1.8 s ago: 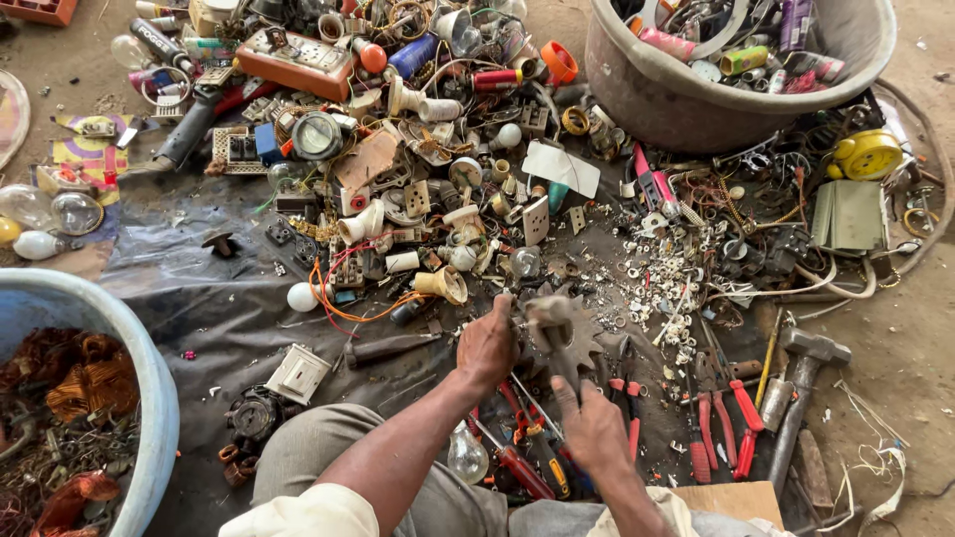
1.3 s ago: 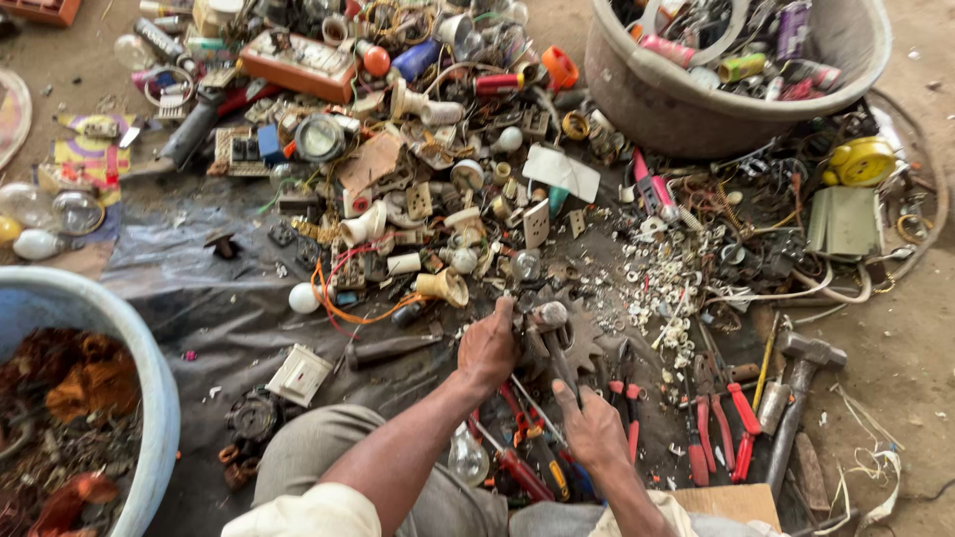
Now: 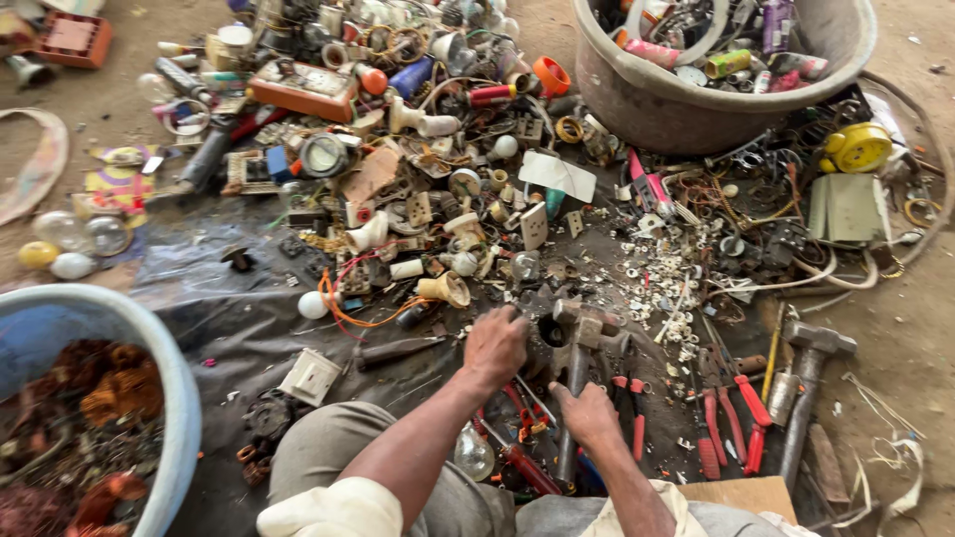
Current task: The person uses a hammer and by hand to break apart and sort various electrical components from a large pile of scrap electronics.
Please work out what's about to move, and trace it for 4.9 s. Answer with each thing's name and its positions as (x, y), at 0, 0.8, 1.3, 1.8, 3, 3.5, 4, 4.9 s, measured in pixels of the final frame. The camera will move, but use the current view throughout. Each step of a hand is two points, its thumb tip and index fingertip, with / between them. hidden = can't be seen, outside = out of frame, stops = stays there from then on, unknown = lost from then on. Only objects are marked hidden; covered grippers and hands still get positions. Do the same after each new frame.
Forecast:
hammer with dark handle: (579, 364) (579, 367) (581, 362) (581, 359) (577, 353) (545, 344) (545, 344) (573, 352)
cream plastic bulb holder: (445, 289) (445, 289) (458, 283) (400, 222) (360, 148) stops
small metal scrap piece: (524, 315) (106, 410) hidden hidden hidden hidden hidden hidden
small white and metal lamp base: hidden hidden hidden hidden (442, 265) (418, 273) (428, 266) (508, 320)
left hand: (518, 330)/(520, 334) (115, 407)/(95, 393) (446, 294)/(455, 265) (415, 244)/(410, 237) (447, 275)/(437, 265) (431, 265)/(422, 267) (444, 264)/(440, 260) (484, 319)/(487, 315)
right hand: (552, 385)/(576, 398) (552, 385)/(573, 403) (555, 382)/(576, 397) (552, 383)/(566, 405) (546, 381)/(567, 399) (478, 259)/(494, 250) (633, 248)/(638, 233) (573, 365)/(560, 387)

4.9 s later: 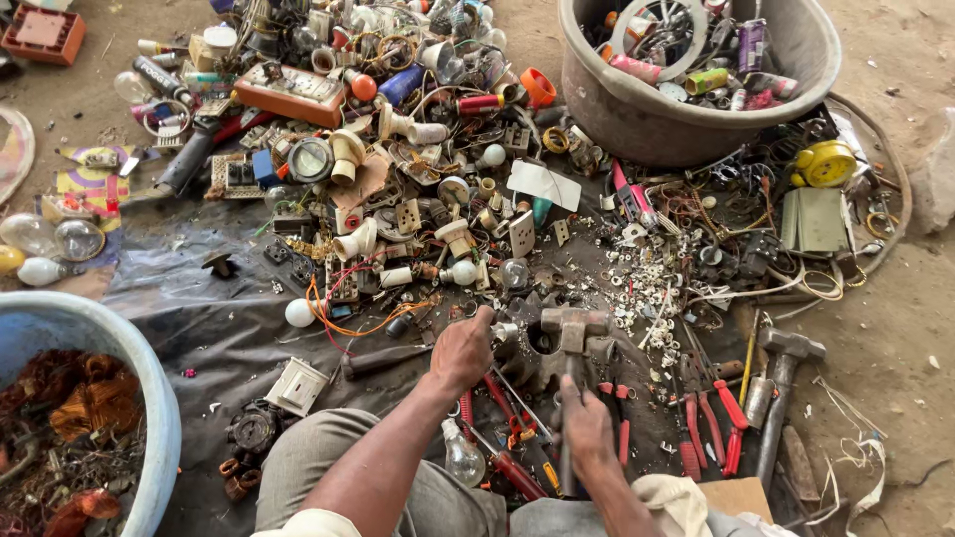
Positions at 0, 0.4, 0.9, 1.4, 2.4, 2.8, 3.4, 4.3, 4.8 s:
hammer with dark handle: (573, 365) (548, 352) (545, 351) (562, 352) (560, 351) (558, 350) (552, 355) (553, 349) (543, 358)
left hand: (478, 330)/(482, 326) (468, 330)/(478, 326) (471, 332)/(480, 324) (476, 335)/(481, 322) (484, 322)/(483, 326) (482, 327)/(490, 319) (494, 336)/(481, 321) (504, 333)/(496, 317) (504, 338)/(504, 324)
right hand: (569, 376)/(555, 399) (544, 380)/(555, 385) (547, 385)/(561, 373) (561, 382)/(569, 370) (557, 382)/(571, 364) (555, 382)/(571, 366) (551, 384)/(567, 370) (555, 378)/(555, 371) (546, 391)/(558, 379)

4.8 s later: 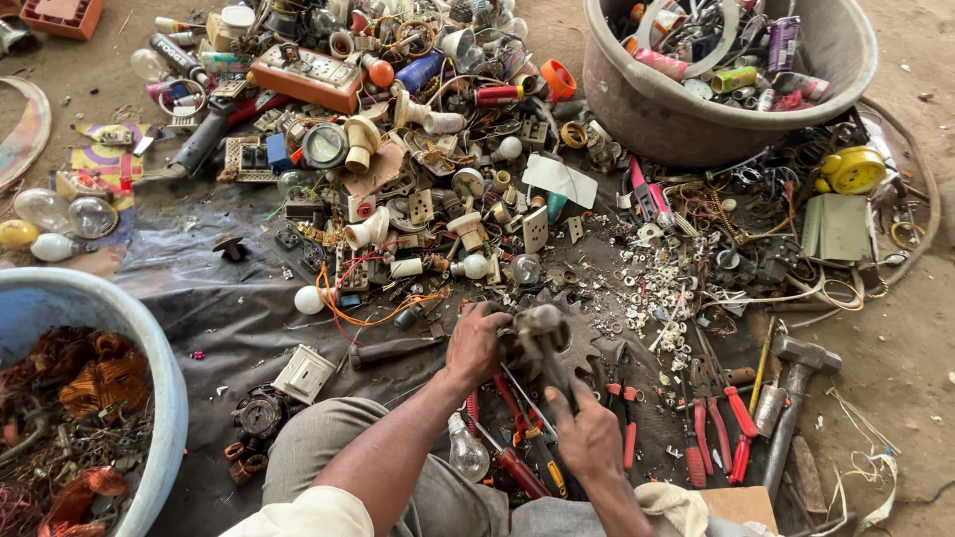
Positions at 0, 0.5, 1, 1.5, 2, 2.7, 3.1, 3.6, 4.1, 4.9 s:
hammer with dark handle: (552, 359) (562, 362) (577, 373) (575, 376) (576, 378) (573, 373) (572, 358) (560, 364) (583, 353) (622, 368)
small white and metal lamp base: (510, 325) (508, 331) (508, 332) (511, 332) (536, 334) (526, 326) (522, 328) (514, 332) (525, 331) hidden
left hand: (511, 337)/(511, 323) (497, 339)/(502, 328) (490, 332)/(501, 320) (489, 328)/(493, 324) (530, 339)/(538, 329) (520, 342)/(519, 328) (517, 343)/(518, 329) (512, 341)/(516, 329) (515, 337)/(516, 337) (475, 294)/(469, 283)
right hand: (553, 392)/(565, 380) (563, 387)/(555, 392) (570, 387)/(564, 398) (559, 387)/(563, 403) (568, 372)/(582, 348) (572, 376)/(565, 385) (568, 387)/(591, 356) (564, 386)/(586, 356) (577, 384)/(590, 362) (591, 393)/(615, 359)

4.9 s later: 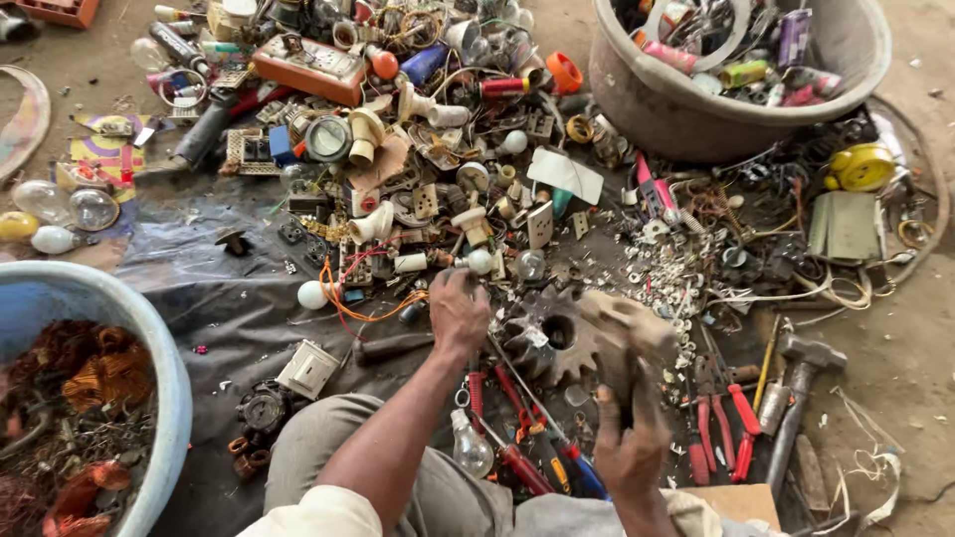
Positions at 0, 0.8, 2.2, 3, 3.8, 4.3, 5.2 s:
hammer with dark handle: (628, 365) (596, 359) (572, 355) (585, 370) (582, 353) (580, 356) (570, 348)
left hand: (479, 290)/(473, 279) (521, 341)/(530, 330) (510, 328)/(515, 327) (514, 321)/(521, 323) (502, 347)/(512, 332) (514, 351)/(506, 351) (408, 342)/(407, 345)
right hand: (597, 391)/(621, 357) (587, 383)/(595, 362) (567, 389)/(593, 359) (579, 385)/(586, 368) (573, 380)/(588, 368) (570, 381)/(583, 372) (558, 377)/(575, 373)

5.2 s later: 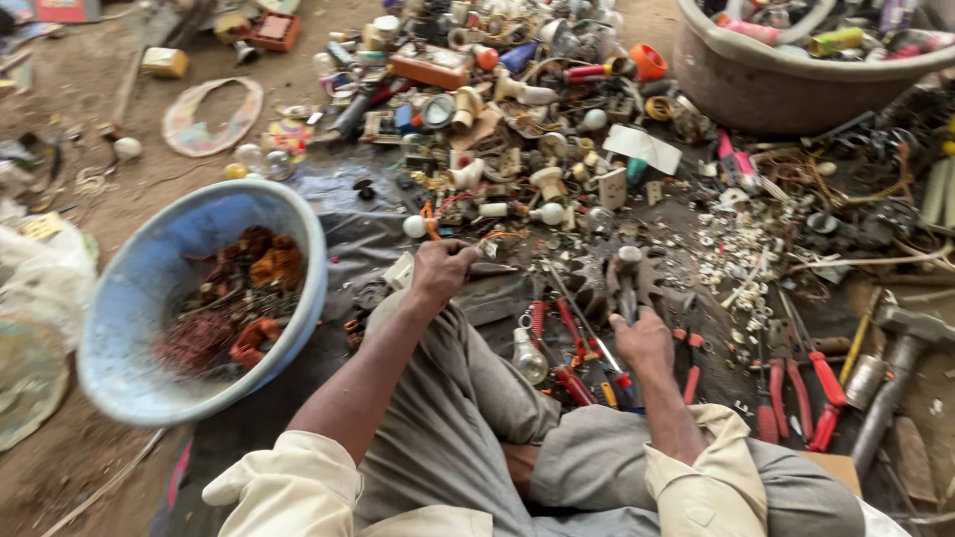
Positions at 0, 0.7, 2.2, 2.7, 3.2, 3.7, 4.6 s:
hammer with dark handle: (628, 291) (651, 303) (694, 269) (616, 285) (619, 286) (621, 275) (615, 282)
small white and metal lamp base: hidden (576, 324) (584, 277) (575, 277) stops
left hand: (477, 249)/(477, 255) (579, 326)/(571, 319) (589, 279)/(589, 262) (578, 281)/(570, 267) (577, 291)/(568, 262) (575, 288)/(575, 256) (572, 288)/(573, 255)
right hand: (614, 317)/(634, 320) (588, 333)/(585, 321) (660, 307)/(664, 296) (610, 312)/(622, 319) (610, 307)/(626, 320) (612, 302)/(622, 307) (607, 306)/(614, 313)

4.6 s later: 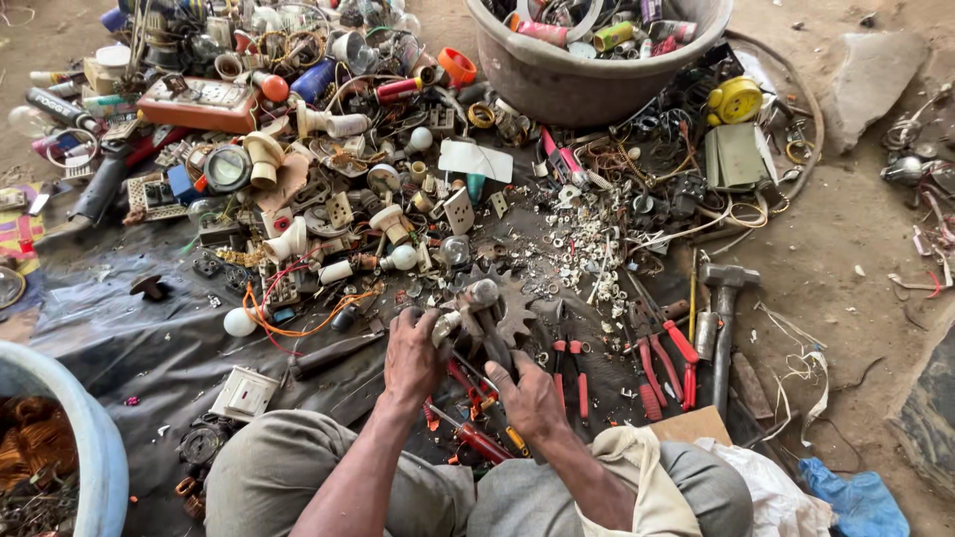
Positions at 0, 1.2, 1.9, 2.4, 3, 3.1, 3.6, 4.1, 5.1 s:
hammer with dark handle: (489, 331) (515, 338) (518, 327) (516, 326) (494, 326) (498, 329) (497, 325) (496, 329) (491, 333)
left hand: (448, 345)/(439, 310) (443, 347)/(443, 316) (451, 339)/(447, 310) (444, 338)/(444, 308) (455, 334)/(443, 309) (455, 333)/(444, 311) (444, 325)/(441, 315) (440, 323)/(443, 310) (456, 329)/(447, 322)
right hand: (490, 364)/(497, 361) (504, 369)/(510, 369) (513, 360)/(516, 366) (511, 359)/(520, 356) (496, 352)/(510, 360) (499, 352)/(511, 358) (499, 357)/(506, 362) stops

